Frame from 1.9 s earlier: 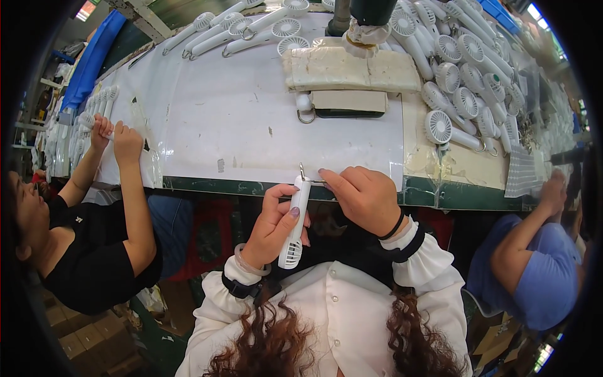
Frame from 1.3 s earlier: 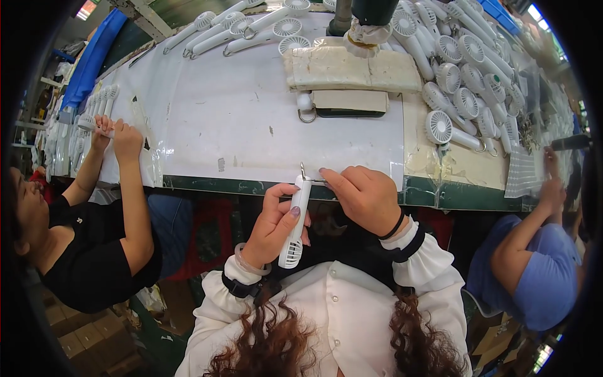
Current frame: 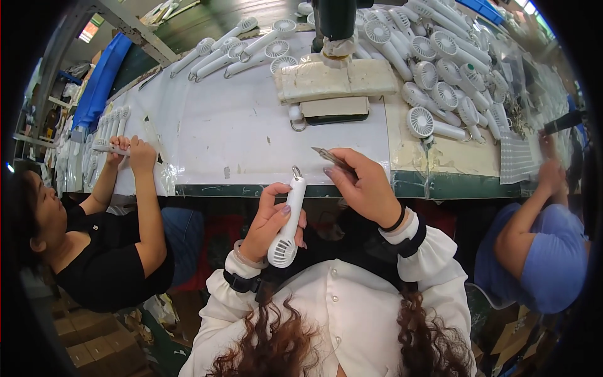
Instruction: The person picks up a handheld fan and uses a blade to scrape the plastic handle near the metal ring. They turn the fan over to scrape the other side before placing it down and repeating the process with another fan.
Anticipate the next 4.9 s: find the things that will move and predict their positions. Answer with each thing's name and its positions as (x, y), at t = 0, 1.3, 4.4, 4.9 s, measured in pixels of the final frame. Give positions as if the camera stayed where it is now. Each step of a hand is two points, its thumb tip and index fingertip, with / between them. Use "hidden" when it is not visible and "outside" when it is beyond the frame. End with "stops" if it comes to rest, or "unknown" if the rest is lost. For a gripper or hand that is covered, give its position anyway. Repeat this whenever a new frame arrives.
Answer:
white handheld fan with metal ring: (289, 221) (294, 105) (331, 131) (331, 131)
thin metal blade: (333, 158) (365, 113) (377, 117) (378, 115)
left hand: (287, 208)/(289, 187) (312, 121)/(294, 119) (322, 169)/(293, 134) (324, 174)/(296, 137)
right hand: (332, 173)/(329, 155) (353, 127)/(344, 123) (372, 123)/(357, 120) (373, 124)/(357, 120)

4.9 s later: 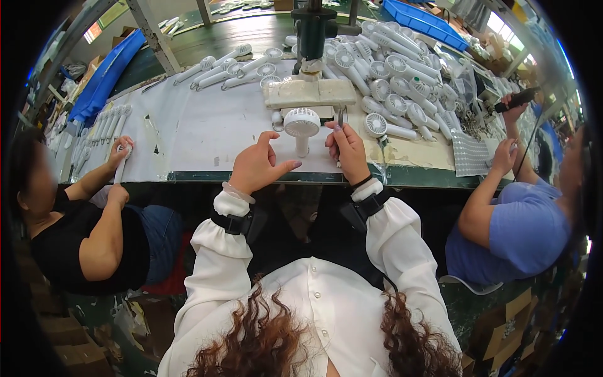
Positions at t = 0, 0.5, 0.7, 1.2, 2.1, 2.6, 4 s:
white handheld fan with metal ring: (301, 132) (301, 132) (300, 130) (180, 122) (156, 107) (151, 114) (151, 108)
thin metal blade: (340, 120) (339, 119) (338, 119) (346, 127) (347, 128) (314, 96) (399, 136)
left hand: (296, 166)/(274, 138) (303, 164)/(282, 139) (304, 160)/(286, 138) (183, 133)/(176, 134) (164, 122)/(161, 116) (157, 127)/(148, 124) (286, 155)/(287, 150)

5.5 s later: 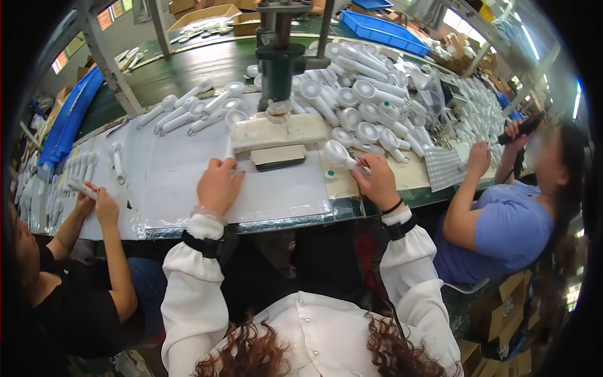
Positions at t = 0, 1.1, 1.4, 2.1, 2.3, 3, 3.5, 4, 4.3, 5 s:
thin metal blade: (362, 168) (316, 184) (313, 184) (308, 168) (321, 162) stops
white handheld fan with metal ring: (232, 154) (246, 172) (249, 153) (267, 171) (277, 168) (273, 183) (274, 193) (281, 168) (278, 174) (269, 209)
white handheld fan with metal ring: (347, 160) (361, 164) stops
left hand: (241, 174)/(237, 167) (253, 193)/(258, 173) (266, 171)/(267, 155) (278, 190)/(264, 173) (285, 192)/(274, 178) (281, 197)/(274, 183) (286, 203)/(281, 185) (290, 187)/(279, 178) (291, 194)/(281, 179) (276, 206)/(280, 191)
right hand: (356, 172)/(361, 161) (301, 198)/(301, 189) (293, 199)/(295, 183) (293, 179)/(287, 168) (306, 171)/(302, 163) (305, 172)/(301, 167) (307, 174)/(302, 169) (307, 173)/(301, 167) (306, 173)/(301, 167) (305, 178)/(300, 172)

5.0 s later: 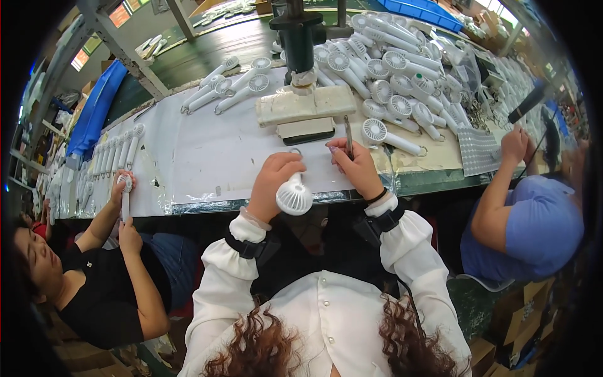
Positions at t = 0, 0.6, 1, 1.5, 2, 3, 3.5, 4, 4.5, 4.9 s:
thin metal blade: (349, 138) (321, 150) (325, 144) (305, 151) (311, 147) (297, 178) stops
white handheld fan with metal ring: (294, 184) (278, 182) (280, 182) (277, 181) (289, 184) (278, 189) stops
left hand: (302, 180)/(305, 165) (264, 180)/(270, 158) (250, 167)/(245, 157) (274, 177)/(264, 167) (285, 197)/(286, 170) (275, 205)/(274, 178) (275, 205)/(275, 178) unknown
right hand: (332, 151)/(327, 145) (312, 159)/(312, 157) (315, 158)/(316, 158) (317, 158)/(314, 151) (315, 164)/(310, 158) (319, 193)/(303, 176) stops

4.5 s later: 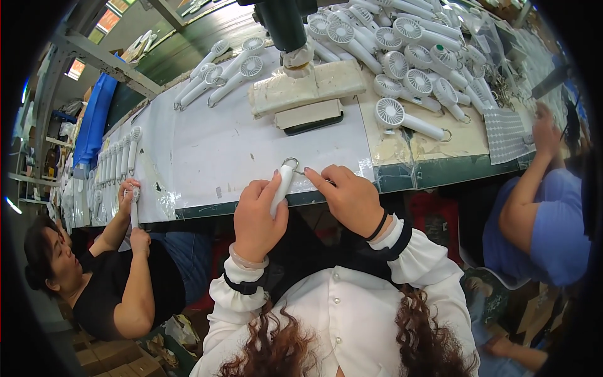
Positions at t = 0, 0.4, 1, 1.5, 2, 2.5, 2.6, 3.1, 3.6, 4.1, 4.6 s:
thin metal blade: (302, 172) (301, 173) (307, 169) (301, 169) (301, 171) (302, 170) (301, 170) (320, 163) (334, 215) (312, 154) (317, 161)
white handheld fan with metal ring: (281, 190) (280, 191) (277, 183) (277, 183) (277, 183) (277, 183) (277, 183) (279, 185) (271, 195) (288, 209) (286, 211)
right hand: (332, 191)/(309, 172) (330, 193)/(307, 174) (329, 170)/(314, 162) (324, 167)/(310, 163) (327, 169)/(310, 165) (327, 170)/(311, 166) (326, 169)/(310, 165) (341, 171)/(327, 161) (338, 231)/(332, 230) (295, 171)/(293, 152) (320, 171)/(313, 157)

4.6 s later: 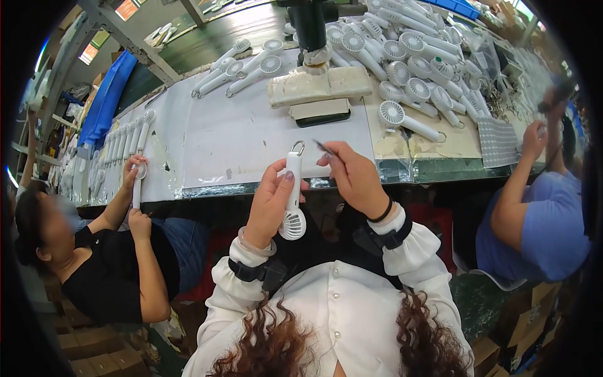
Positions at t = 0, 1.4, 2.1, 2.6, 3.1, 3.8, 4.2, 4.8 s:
thin metal blade: (325, 149) (317, 161) (311, 156) (313, 156) (312, 156) (316, 159) (319, 163) (321, 161)
white handheld fan with metal ring: (293, 193) (285, 194) (287, 168) (278, 167) (278, 167) (279, 167) (279, 168) hidden
right hand: (327, 158)/(321, 145) (333, 168)/(323, 156) (333, 158)/(319, 150) (330, 164)/(313, 157) (332, 165)/(313, 157) (331, 169)/(314, 160) stops

